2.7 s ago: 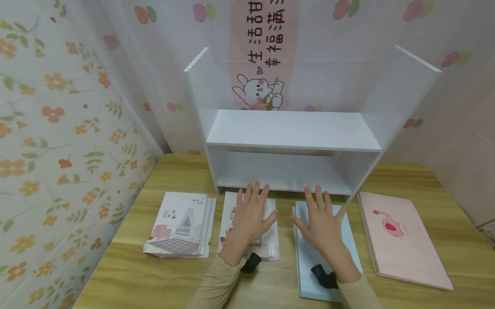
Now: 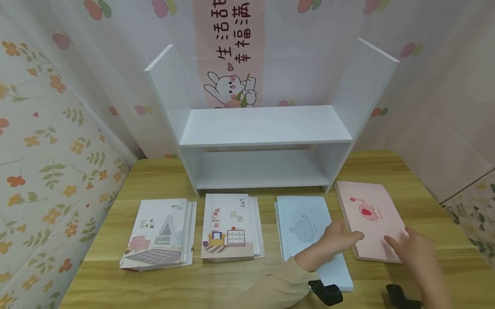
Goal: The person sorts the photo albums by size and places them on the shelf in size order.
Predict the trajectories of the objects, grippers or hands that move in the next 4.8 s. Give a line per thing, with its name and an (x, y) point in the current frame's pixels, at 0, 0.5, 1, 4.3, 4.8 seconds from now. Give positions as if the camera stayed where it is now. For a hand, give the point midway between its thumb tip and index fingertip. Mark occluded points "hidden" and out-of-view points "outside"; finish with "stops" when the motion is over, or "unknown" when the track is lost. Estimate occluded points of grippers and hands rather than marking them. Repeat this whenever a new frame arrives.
pink elephant photo albums: (371, 220) (373, 220) (372, 220) (371, 222) (353, 217)
left hand: (366, 229) (367, 232) (360, 228) (335, 237) (317, 234)
right hand: (401, 234) (407, 244) (408, 239) unknown

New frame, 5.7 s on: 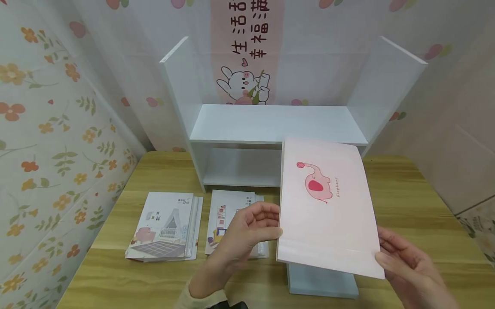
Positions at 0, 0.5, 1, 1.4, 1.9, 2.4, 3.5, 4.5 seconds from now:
pink elephant photo albums: (326, 203) (300, 193) (273, 183) (255, 176) (237, 165) (233, 156) (233, 138) (230, 129)
left hand: (285, 224) (261, 217) (236, 210) (217, 203) (200, 190) (196, 176) (196, 149) (198, 150)
right hand: (377, 243) (349, 228) (321, 212) (300, 202) (278, 188) (272, 177) (267, 156) (266, 151)

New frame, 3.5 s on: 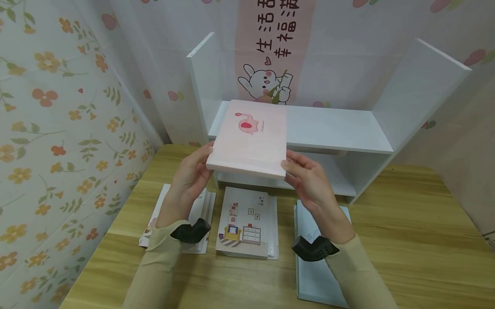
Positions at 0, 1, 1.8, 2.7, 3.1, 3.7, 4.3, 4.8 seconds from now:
pink elephant photo albums: (251, 136) (250, 128) stops
left hand: (214, 145) (216, 147) (218, 147) (239, 171) (254, 185) (281, 210) (297, 230) (301, 242)
right hand: (285, 157) (285, 153) (285, 152) (296, 173) (303, 185) (317, 204) (335, 220) (347, 238)

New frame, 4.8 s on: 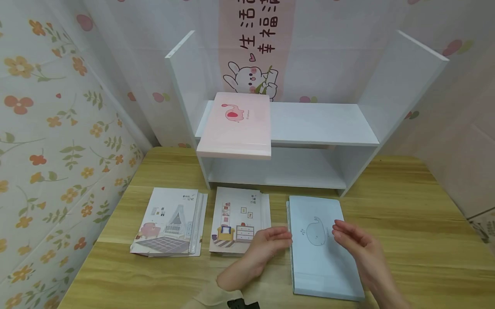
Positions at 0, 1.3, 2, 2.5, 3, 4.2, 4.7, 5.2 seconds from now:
light blue whale photo albums: (321, 245) (320, 243) (322, 246) (323, 249) (325, 247) (336, 238) (343, 234) (349, 229)
left hand: (293, 237) (291, 250) (290, 250) (294, 251) (296, 251) (300, 241) (300, 236) (302, 230)
right hand: (338, 230) (358, 253) (355, 256) (357, 257) (358, 257) (370, 252) unknown

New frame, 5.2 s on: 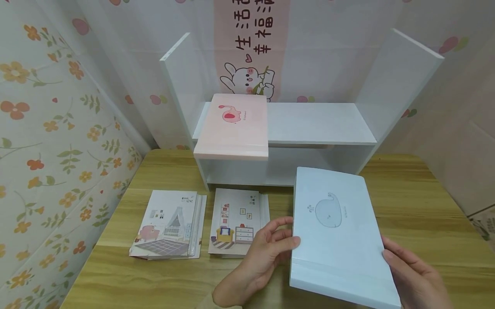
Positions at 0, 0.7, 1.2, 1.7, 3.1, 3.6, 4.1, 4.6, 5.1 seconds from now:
light blue whale photo albums: (339, 232) (346, 227) (351, 222) (356, 216) (342, 180) (338, 173) (336, 162) (334, 155) (332, 143)
left hand: (300, 231) (305, 227) (307, 222) (309, 216) (298, 181) (296, 174) (297, 177) (299, 175) (298, 165)
right hand: (386, 246) (398, 242) unknown

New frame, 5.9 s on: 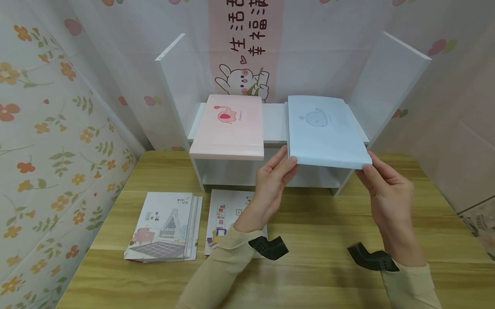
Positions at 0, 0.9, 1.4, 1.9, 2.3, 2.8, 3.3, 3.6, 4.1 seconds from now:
left hand: (294, 153) (294, 160) (288, 177) (272, 186) (263, 191) (249, 196) (237, 200) (226, 202) (215, 207)
right hand: (371, 159) (366, 167) (336, 188) (308, 201) (297, 209) (281, 218) (270, 223) stops

